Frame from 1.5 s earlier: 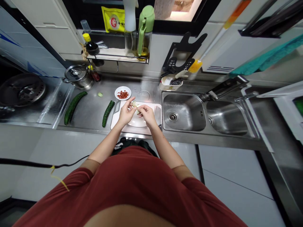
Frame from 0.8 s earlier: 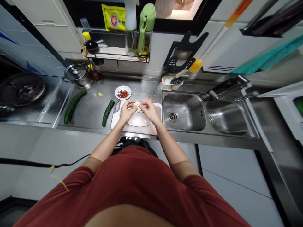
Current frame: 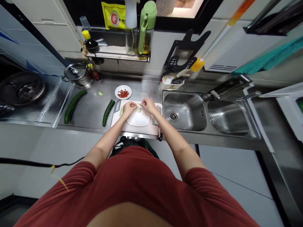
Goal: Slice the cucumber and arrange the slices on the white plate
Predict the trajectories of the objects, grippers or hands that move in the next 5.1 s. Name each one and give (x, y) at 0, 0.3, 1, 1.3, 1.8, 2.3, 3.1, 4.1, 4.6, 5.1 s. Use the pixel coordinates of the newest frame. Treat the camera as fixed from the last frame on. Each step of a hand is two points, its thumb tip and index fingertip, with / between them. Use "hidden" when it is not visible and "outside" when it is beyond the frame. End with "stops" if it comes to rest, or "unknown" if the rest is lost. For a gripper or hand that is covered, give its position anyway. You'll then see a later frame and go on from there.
right hand: (141, 104)/(141, 104) (142, 106)/(142, 106) (141, 107)/(141, 106) (141, 107)/(141, 106) (141, 107)/(142, 105) (141, 108)/(141, 107) (141, 110)/(142, 109) stops

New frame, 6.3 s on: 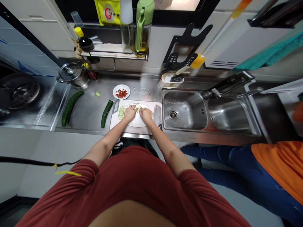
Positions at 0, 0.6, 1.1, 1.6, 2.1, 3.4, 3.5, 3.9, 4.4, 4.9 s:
thin cucumber slice: hidden hidden hidden hidden (121, 113) (121, 115) (122, 114) (129, 110) (135, 109) (135, 109)
left hand: (136, 111)/(139, 109) (136, 112)/(139, 109) (137, 111)/(139, 110) (129, 110)/(132, 107) (121, 118)/(124, 115) (120, 116)/(119, 116) (121, 115)/(121, 114) (129, 110)/(127, 109) (135, 109)/(132, 108) (135, 109)/(133, 108)
right hand: (140, 111)/(141, 109) (140, 111)/(141, 109) (141, 111)/(141, 110) (142, 112)/(142, 109) (140, 117)/(139, 114) (140, 119)/(139, 117) (140, 118)/(139, 116) (140, 111)/(138, 110) (136, 107)/(134, 105) (136, 108)/(134, 109)

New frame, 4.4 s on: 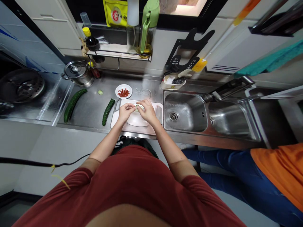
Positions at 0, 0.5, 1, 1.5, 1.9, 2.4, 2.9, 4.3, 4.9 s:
thin cucumber slice: (137, 108) (137, 107) (137, 108) (137, 109) (138, 108) (138, 105) (139, 107) (144, 116) (145, 116)
left hand: (136, 108)/(134, 107) (137, 108)/(135, 107) (135, 103)/(138, 108) (137, 105)/(136, 102) (139, 107)/(136, 100) (140, 107)/(136, 99) (141, 107)/(138, 100) (142, 116)/(144, 113) (142, 119)/(146, 117)
right hand: (138, 106)/(136, 104) (138, 106)/(136, 107) (139, 104)/(137, 105) (140, 105)/(137, 106) (141, 106)/(138, 107) (142, 107)/(140, 107) (144, 108)/(142, 108) (148, 117)/(147, 116) (147, 120)/(146, 117)

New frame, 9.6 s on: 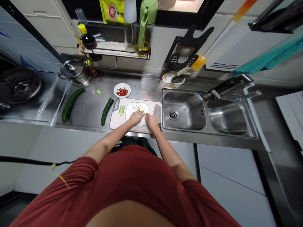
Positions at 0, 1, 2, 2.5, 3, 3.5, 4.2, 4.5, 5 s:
thin cucumber slice: hidden hidden (121, 113) (121, 113) (121, 112) (124, 110) (135, 108) (135, 108) (138, 106)
left hand: (142, 116)/(145, 115) (139, 112)/(143, 111) (116, 114)/(118, 111) (121, 114)/(119, 112) (120, 114)/(119, 113) (125, 108)/(122, 108) (135, 107)/(133, 104) (136, 107)/(134, 104) (136, 104)/(142, 110)
right hand: (147, 117)/(147, 116) (148, 114)/(149, 114) (145, 120)/(145, 120) (145, 120)/(144, 120) (145, 119)/(145, 120) (145, 118)/(144, 118) (137, 105)/(137, 103) (136, 106)/(136, 107) (140, 102)/(140, 104)

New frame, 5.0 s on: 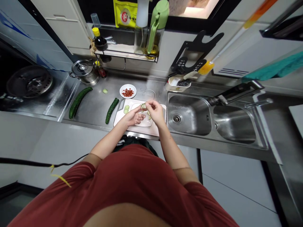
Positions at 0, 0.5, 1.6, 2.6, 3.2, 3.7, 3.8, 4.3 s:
thin cucumber slice: (143, 107) (142, 108) (139, 105) (143, 109) (146, 111) (149, 113) stops
left hand: (142, 104)/(147, 111) (143, 106)/(145, 105) (142, 108)/(141, 97) (142, 108)/(141, 105) (145, 114)/(143, 112) (146, 115)/(146, 115) stops
right hand: (146, 103)/(146, 105) (144, 106)/(144, 108) (143, 107)/(144, 109) (146, 109)/(145, 108) (150, 112)/(149, 111) (152, 112)/(150, 113) stops

